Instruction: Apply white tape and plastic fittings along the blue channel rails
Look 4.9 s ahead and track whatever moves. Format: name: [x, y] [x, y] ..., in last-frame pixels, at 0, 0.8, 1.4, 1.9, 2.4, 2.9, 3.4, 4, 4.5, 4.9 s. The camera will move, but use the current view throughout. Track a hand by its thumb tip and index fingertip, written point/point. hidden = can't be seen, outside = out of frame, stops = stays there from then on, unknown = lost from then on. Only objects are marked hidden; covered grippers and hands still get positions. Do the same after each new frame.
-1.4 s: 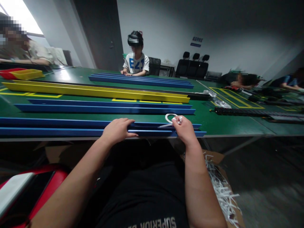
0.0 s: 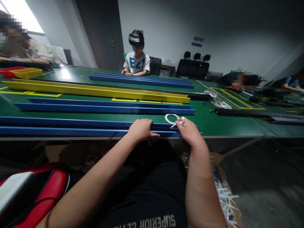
long blue channel rail: [95, 127] [86, 127] [84, 127] [84, 129] [81, 129] [79, 129] [77, 128] [80, 128] [84, 127] [89, 127]
bunch of white tape backing strips: [181, 122] [189, 119] [183, 118] [182, 119] [175, 130] [180, 123] [182, 120] [179, 119] [183, 118] [184, 118]
left hand: [159, 136]/[151, 125] [144, 135]/[139, 123] [165, 137]/[158, 125] [151, 137]/[146, 125] [148, 136]/[143, 124] [148, 137]/[143, 124] [147, 136]/[142, 125] [147, 136]/[144, 125] [157, 137]/[151, 127] [170, 135]/[162, 126]
right hand: [176, 122]/[177, 125] [181, 119]/[184, 120] [177, 119]/[179, 121] [178, 120]/[176, 120] [170, 133]/[175, 137] [177, 124]/[178, 128] [175, 121]/[179, 124] [175, 121]/[173, 118] [178, 121]/[177, 119] [178, 120]/[177, 118]

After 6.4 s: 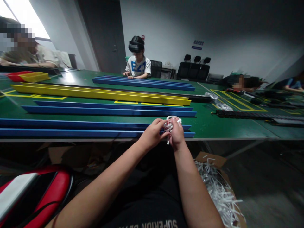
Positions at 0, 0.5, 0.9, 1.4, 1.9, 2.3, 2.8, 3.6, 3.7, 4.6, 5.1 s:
bunch of white tape backing strips: [169, 126] [166, 126] [165, 125] [164, 128] [167, 135] [164, 134] [163, 134] [161, 125] [161, 125] [165, 127] [255, 144]
left hand: [169, 133]/[170, 122] [164, 128]/[166, 125] [157, 124]/[159, 122] [156, 124]/[157, 125] [165, 133]/[168, 131] [167, 133]/[168, 134] [166, 131]/[167, 131] [163, 127]/[163, 127] [163, 127]/[163, 128] [165, 129]/[164, 127] [156, 121]/[156, 118]
right hand: [173, 118]/[172, 121] [170, 119]/[170, 120] [170, 120]/[169, 118] [182, 115]/[174, 116] [173, 119]/[163, 116] [173, 120]/[162, 117] [172, 119]/[162, 118] [164, 126]/[163, 124] [164, 126]/[164, 124] [165, 127]/[164, 125] [233, 134]/[231, 127]

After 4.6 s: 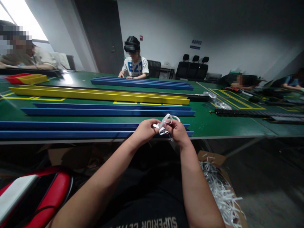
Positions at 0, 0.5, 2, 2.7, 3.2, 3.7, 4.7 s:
long blue channel rail: [90, 130] [90, 130] [94, 129] [102, 128] stops
bunch of white tape backing strips: [164, 126] [252, 142] hidden hidden hidden hidden hidden
left hand: [164, 128]/[163, 127] [154, 120]/[154, 117] [141, 134]/[137, 122] [155, 136]/[153, 123] [129, 134]/[127, 122] [129, 133]/[125, 121] [128, 134]/[124, 122]
right hand: [164, 126]/[163, 124] [231, 132]/[229, 125] [155, 135]/[158, 123] [167, 134]/[167, 123] [169, 132]/[169, 121] [173, 133]/[174, 122] [178, 128]/[175, 123]

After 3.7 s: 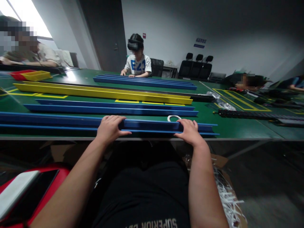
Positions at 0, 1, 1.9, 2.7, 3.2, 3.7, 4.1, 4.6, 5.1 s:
long blue channel rail: [105, 125] [105, 126] [109, 126] [105, 129] [104, 128] [103, 129] [106, 127] [118, 127] [118, 126]
white tape roll: [174, 119] [174, 119] [174, 119] [172, 119] [171, 118] [167, 111] [155, 117] [167, 117] [146, 118]
left hand: [131, 132]/[127, 120] [129, 133]/[125, 121] [134, 134]/[131, 121] [135, 132]/[131, 121] [135, 132]/[131, 122] [135, 132]/[131, 122] [137, 132]/[133, 122] [163, 129]/[155, 123] [138, 129]/[133, 117]
right hand: [175, 133]/[177, 122] [180, 128]/[177, 123] [183, 126]/[181, 124] [167, 120]/[171, 122] [168, 122]/[171, 124] [166, 117]/[167, 115] [158, 120]/[159, 121] [168, 118]/[170, 118] [149, 119]/[150, 119]

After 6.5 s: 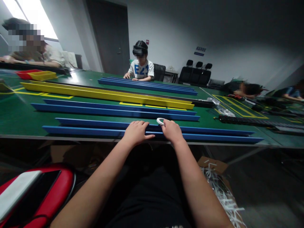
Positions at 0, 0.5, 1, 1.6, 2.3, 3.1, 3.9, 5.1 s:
long blue channel rail: [153, 132] [156, 133] [182, 135] [183, 134] [198, 135] [203, 135] [213, 136] [211, 136]
white tape roll: [162, 122] [161, 121] [184, 124] [175, 124] [197, 123] [180, 123] [185, 122] [166, 126]
left hand: [154, 136]/[150, 125] [152, 135]/[145, 125] [178, 138]/[169, 129] [145, 138]/[143, 125] [169, 139]/[162, 129] [152, 138]/[146, 126] [158, 136]/[155, 124] [144, 129]/[145, 126]
right hand: [162, 125]/[164, 125] [161, 125]/[163, 126] [186, 128]/[186, 130] [176, 128]/[176, 129] [194, 127]/[194, 129] [178, 127]/[180, 131] [185, 125]/[184, 127] [167, 128]/[168, 128]

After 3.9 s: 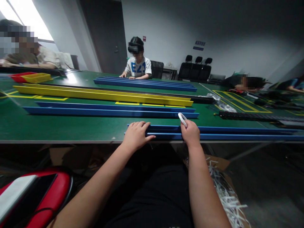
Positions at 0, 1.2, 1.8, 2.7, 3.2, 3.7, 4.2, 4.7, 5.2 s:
white tape roll: [183, 120] [162, 125] [161, 125] [158, 124] [157, 126] [157, 126] [157, 125] [157, 125] [160, 125]
left hand: [154, 136]/[151, 124] [138, 129]/[140, 125] [143, 125]/[144, 121] [153, 128]/[152, 129] [153, 129]/[155, 127] [158, 129]/[152, 133] [159, 130]/[158, 125] [158, 130]/[157, 130] [150, 125]/[150, 126]
right hand: [183, 123]/[182, 126] [163, 128]/[165, 127] [163, 128]/[164, 125] [164, 126]/[163, 120] [162, 128]/[161, 125] [160, 129]/[158, 128] [159, 130]/[157, 127] [159, 130]/[157, 127] [163, 126]/[162, 124]

